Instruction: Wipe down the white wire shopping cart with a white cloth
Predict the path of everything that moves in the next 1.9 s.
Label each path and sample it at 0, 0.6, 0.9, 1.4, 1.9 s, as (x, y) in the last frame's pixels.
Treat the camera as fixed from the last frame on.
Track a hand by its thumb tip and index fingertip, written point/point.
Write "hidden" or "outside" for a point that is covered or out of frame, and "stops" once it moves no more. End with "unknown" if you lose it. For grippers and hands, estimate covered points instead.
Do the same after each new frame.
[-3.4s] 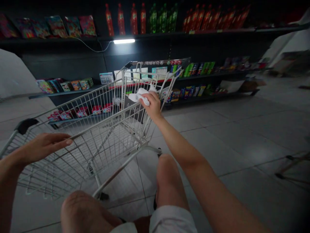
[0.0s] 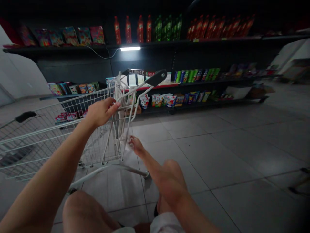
white wire shopping cart: (80, 129) (63, 133) (54, 135) (52, 138) (51, 137)
white cloth: (127, 141) (133, 100) (128, 105) (124, 105) hidden
left hand: (118, 105)/(114, 107) (101, 108)/(100, 116) (96, 112)/(95, 123) (95, 118)/(95, 128) (96, 121)/(95, 132)
right hand: (133, 136)/(132, 134) (135, 101)/(135, 95) (131, 100)/(130, 99) (128, 109)/(128, 107) unknown

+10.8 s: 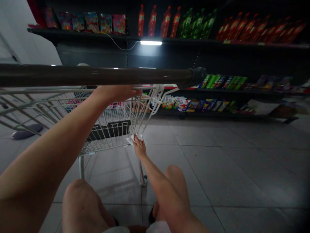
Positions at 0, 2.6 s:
white wire shopping cart: (104, 123) (136, 117)
white cloth: (134, 139) (95, 113)
left hand: (141, 91)/(139, 83) (98, 84)/(102, 93)
right hand: (135, 144)/(131, 140) (101, 132)/(87, 120)

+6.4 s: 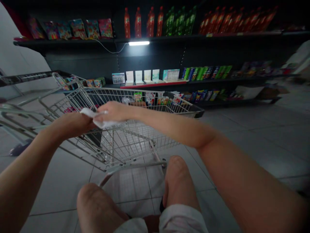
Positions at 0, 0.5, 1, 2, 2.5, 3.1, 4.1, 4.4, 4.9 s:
white wire shopping cart: (121, 126) (123, 129) (122, 129) (114, 124) (114, 124) (113, 123) (123, 121) stops
white cloth: (98, 118) (117, 157) (130, 154) (161, 105) (167, 108) (166, 120) (172, 129) (167, 129) (146, 135)
left hand: (97, 125)/(94, 126) (105, 122)/(93, 127) (111, 121)/(97, 123) (98, 121)/(90, 122) unknown
right hand: (98, 116)/(100, 114) (122, 161)/(117, 163) (135, 157)/(134, 160) (157, 106)/(159, 107) (162, 114)/(162, 110) (166, 125)/(163, 121) (170, 132)/(174, 125) (165, 136)/(167, 127) (143, 140)/(149, 134)

